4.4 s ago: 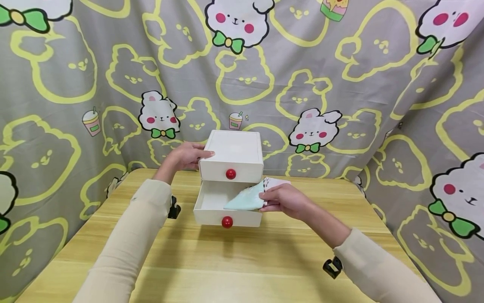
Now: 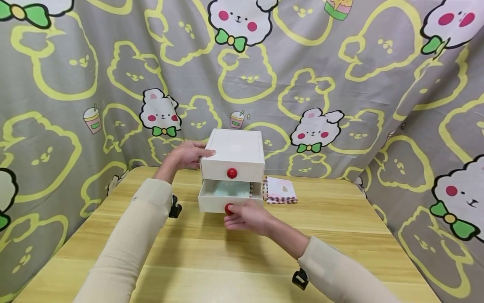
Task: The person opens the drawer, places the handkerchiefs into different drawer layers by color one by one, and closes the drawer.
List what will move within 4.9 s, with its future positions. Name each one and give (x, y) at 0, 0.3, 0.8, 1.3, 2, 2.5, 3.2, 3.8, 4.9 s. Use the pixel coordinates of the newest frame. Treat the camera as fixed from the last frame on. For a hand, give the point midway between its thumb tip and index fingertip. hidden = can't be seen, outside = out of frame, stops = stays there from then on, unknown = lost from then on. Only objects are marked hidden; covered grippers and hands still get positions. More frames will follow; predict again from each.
white drawer with red knob: (230, 201) (231, 196) (231, 192) stops
right hand: (226, 213) (227, 205) (228, 197) (228, 193) (233, 210) (228, 209) (228, 210) (228, 210) (227, 224)

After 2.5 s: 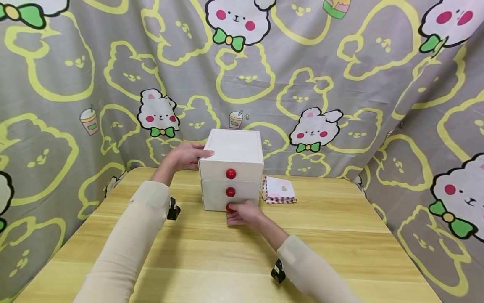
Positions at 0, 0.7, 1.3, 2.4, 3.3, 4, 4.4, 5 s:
white drawer with red knob: (230, 205) (231, 205) (231, 205) (230, 214) (229, 220) stops
right hand: (227, 210) (228, 210) (228, 211) (227, 224) (225, 235) (224, 245) (227, 247) (253, 217)

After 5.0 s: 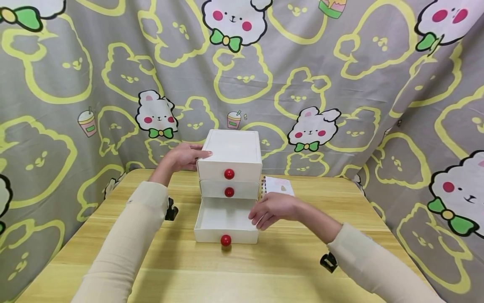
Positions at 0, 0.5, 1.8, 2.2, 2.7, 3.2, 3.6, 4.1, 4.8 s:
right hand: (251, 217) (275, 185) (299, 185) (292, 186) (287, 187) (283, 188) (283, 188) (284, 185) (288, 179)

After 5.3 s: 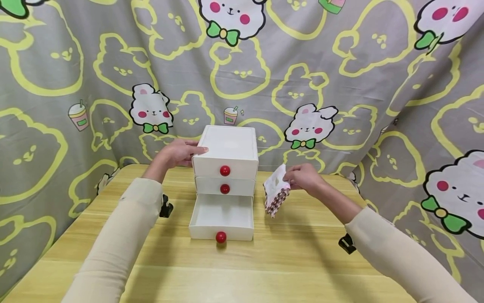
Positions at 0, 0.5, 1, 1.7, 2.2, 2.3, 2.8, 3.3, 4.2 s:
pale pink handkerchief with checkered trim: (276, 190) (264, 206) (241, 210) (238, 216) (239, 218) (238, 218) (230, 213) stops
right hand: (284, 178) (271, 190) (249, 196) (248, 205) (248, 211) (248, 213) (241, 208) (237, 206) (239, 212)

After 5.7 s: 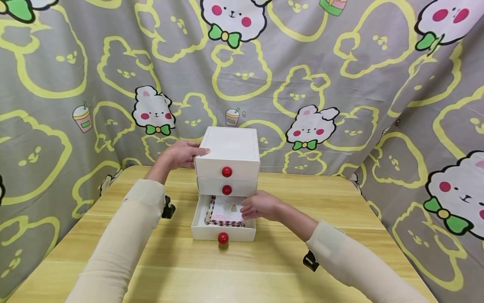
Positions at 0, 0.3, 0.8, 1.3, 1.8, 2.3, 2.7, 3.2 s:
white drawer with red knob: (224, 228) (224, 228) (225, 228) (225, 223) (226, 214) (227, 206) stops
right hand: (242, 207) (231, 219) (222, 249) (220, 238) (222, 225) (223, 213) (223, 209) (224, 207)

